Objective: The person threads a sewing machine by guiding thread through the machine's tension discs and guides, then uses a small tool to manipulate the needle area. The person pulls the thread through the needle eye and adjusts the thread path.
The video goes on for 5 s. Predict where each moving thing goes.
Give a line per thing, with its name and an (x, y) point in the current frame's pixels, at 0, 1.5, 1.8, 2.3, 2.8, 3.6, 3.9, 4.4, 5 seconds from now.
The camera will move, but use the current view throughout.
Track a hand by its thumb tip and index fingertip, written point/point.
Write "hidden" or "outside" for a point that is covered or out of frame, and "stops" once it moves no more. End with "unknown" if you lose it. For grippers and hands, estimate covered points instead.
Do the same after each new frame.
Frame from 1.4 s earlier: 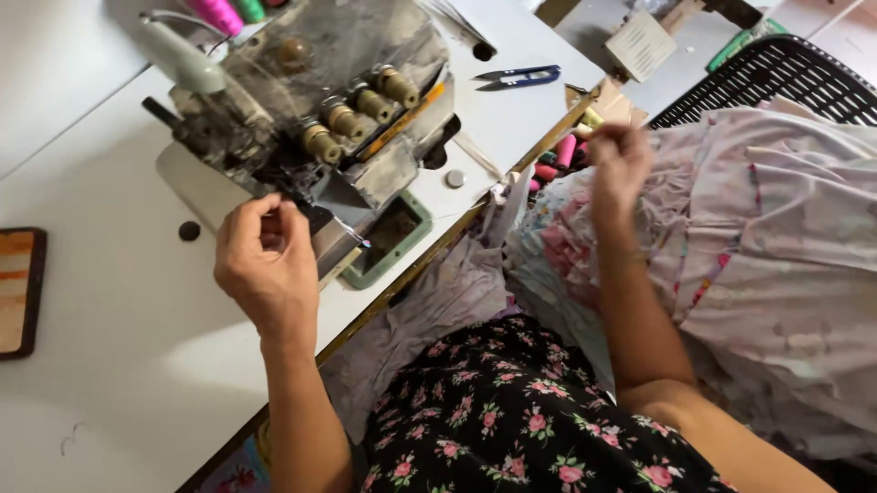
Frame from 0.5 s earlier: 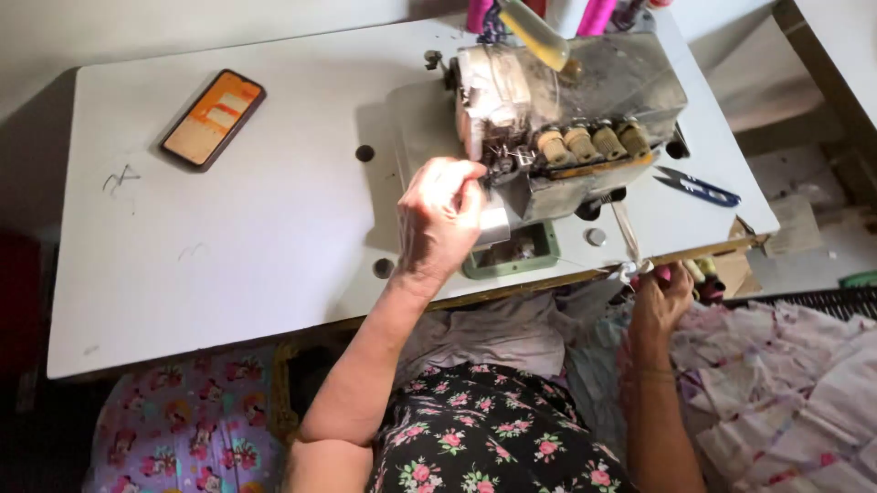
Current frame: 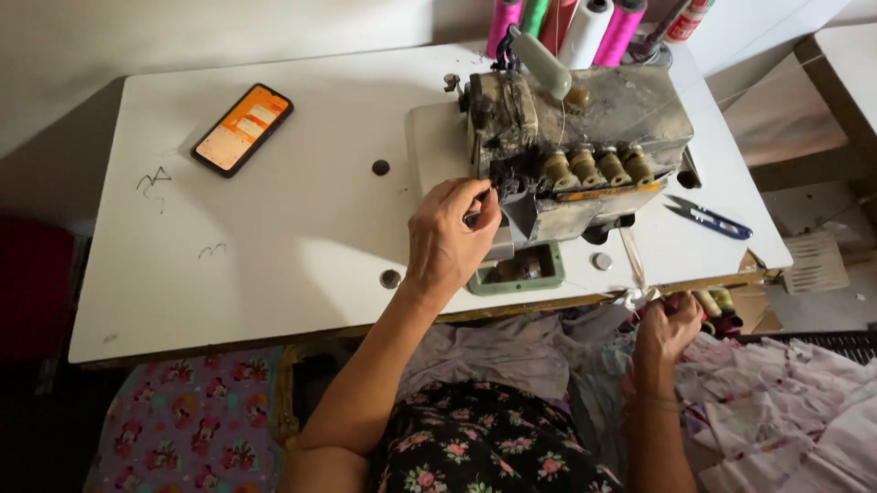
left hand: (489, 194)/(489, 187) (503, 202)/(507, 202) (500, 197)/(503, 196) (495, 191)/(498, 193) (493, 196)/(495, 197) (496, 195)/(501, 193) (489, 202)/(493, 201) (492, 205)/(492, 200) (474, 208)/(478, 194)
right hand: (661, 307)/(669, 304) (662, 303)/(687, 293) (658, 303)/(672, 295) (657, 299)/(675, 289) (648, 296)/(673, 285) (661, 302)/(680, 290) (658, 305)/(681, 288) (658, 305)/(680, 290) (674, 318)/(693, 300)

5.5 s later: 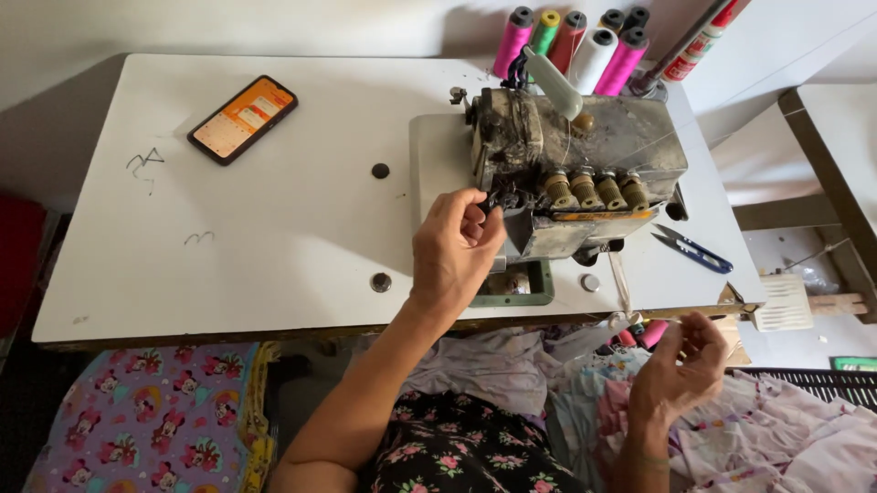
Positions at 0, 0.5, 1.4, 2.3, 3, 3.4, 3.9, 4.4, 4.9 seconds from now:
white sewing thread: hidden hidden (498, 232) (519, 280) (469, 191) (507, 310) (501, 230) (499, 243) (491, 242)
left hand: (496, 214)/(485, 202) (485, 223)/(490, 217) (508, 325)/(512, 319) (494, 255)/(509, 259) (425, 181)/(440, 169) (507, 246)/(512, 234) (495, 286)/(501, 284) (478, 350)/(498, 346) (487, 300)/(487, 262)
right hand: (680, 323)/(694, 317) (595, 314)/(607, 303) (503, 262)/(507, 238) (556, 314)/(544, 320) (537, 344)/(520, 330) (513, 351)/(499, 348) (560, 287)/(544, 264) (503, 300)/(486, 289) (497, 337)/(486, 328)

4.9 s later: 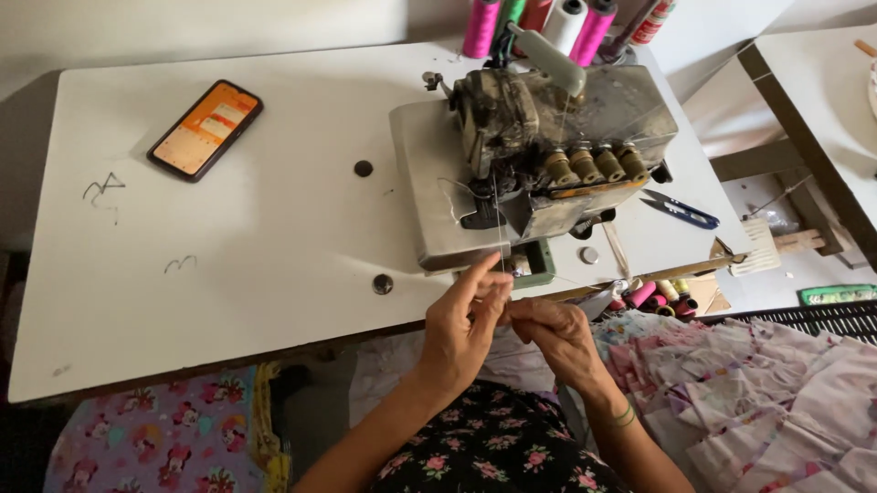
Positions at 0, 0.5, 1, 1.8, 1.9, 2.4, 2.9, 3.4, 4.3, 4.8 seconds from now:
blue thread snips: (681, 210) (681, 210) (681, 210) (689, 211) (701, 212) (549, 285) (669, 223) (667, 222) (661, 217) (661, 217)
metal tweezers: hidden hidden hidden hidden hidden hidden hidden hidden (627, 267) (548, 264)
white sewing thread: (499, 230) (508, 234) (503, 218) (496, 190) (494, 196) (506, 195) (488, 200) (507, 215) (501, 203) (511, 213)
left hand: (505, 290)/(499, 252) (508, 304)/(523, 307) (522, 255)/(547, 244) (524, 242)/(511, 250) (517, 245)/(512, 256) (550, 248)/(535, 252) (514, 251)/(516, 250) (498, 243)/(504, 246) (501, 235)/(506, 227) (520, 252)/(520, 247)
right hand: (516, 325)/(504, 317) (519, 288)/(512, 258) (538, 331)/(525, 320) (695, 217)/(683, 217) (697, 217)/(701, 219) (535, 296)/(539, 285) (662, 227)/(665, 211) (659, 161)/(662, 151) (605, 292)/(602, 284) (512, 275)/(535, 239)

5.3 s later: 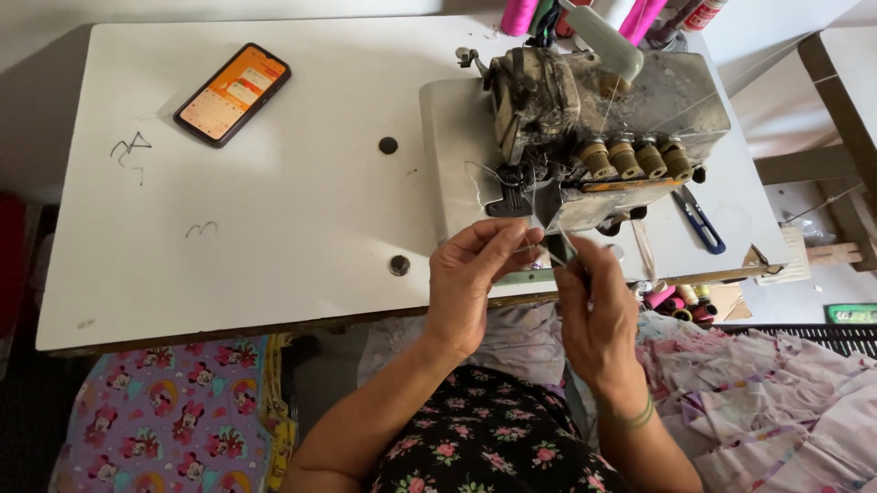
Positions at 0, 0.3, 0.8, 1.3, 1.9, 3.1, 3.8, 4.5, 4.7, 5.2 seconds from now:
metal tweezers: (563, 251) (550, 264) (592, 219) (538, 265) (535, 261) (535, 255) (550, 254) (569, 264) (565, 271) (561, 278)
white sewing thread: (533, 205) (534, 211) (533, 203) (526, 203) (531, 204) (528, 205) (504, 205) (523, 209) (529, 226) (523, 231)
left hand: (522, 231)/(525, 226) (515, 231)/(522, 224) (506, 232)/(519, 223) (513, 226)/(519, 222) (509, 230)/(518, 225) (505, 228)/(518, 226) (494, 243)/(491, 216) (517, 251)/(520, 251) (519, 255)/(520, 250) (513, 262)/(514, 257)
right hand: (564, 272)/(569, 243) (561, 283)/(562, 263) (583, 258)/(581, 274) (541, 299)/(549, 278) (544, 288)/(547, 272) (547, 286)/(549, 281) (557, 285)/(555, 278) (560, 286)/(561, 272) (531, 287)/(544, 261) (515, 272)/(525, 267)

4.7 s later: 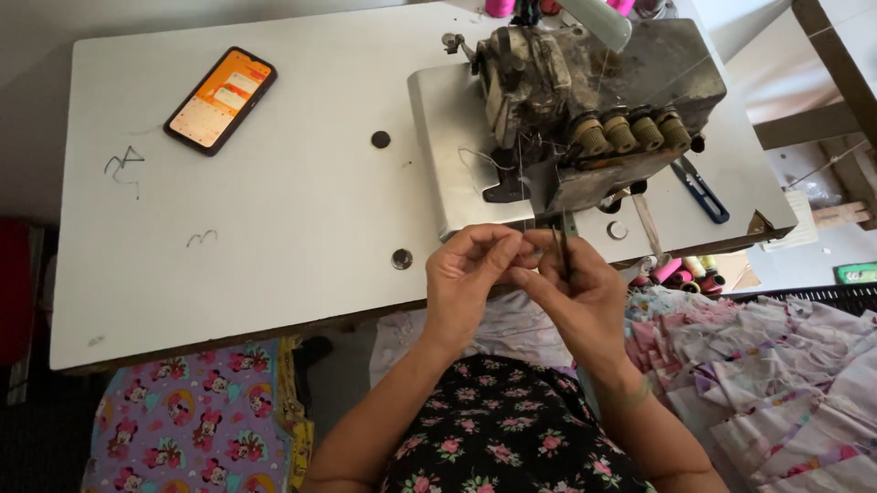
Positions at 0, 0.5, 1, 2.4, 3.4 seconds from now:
metal tweezers: (563, 251) (559, 258) (567, 251) (554, 256) (550, 238)
left hand: (516, 238)/(517, 233) (510, 245)/(511, 240) (496, 239)/(507, 228) (516, 234)/(524, 235) (479, 222)/(488, 202)
right hand: (530, 269)/(541, 242) (513, 256)/(523, 250) (515, 248)/(525, 243) (568, 269)/(562, 259) (556, 256)/(563, 259)

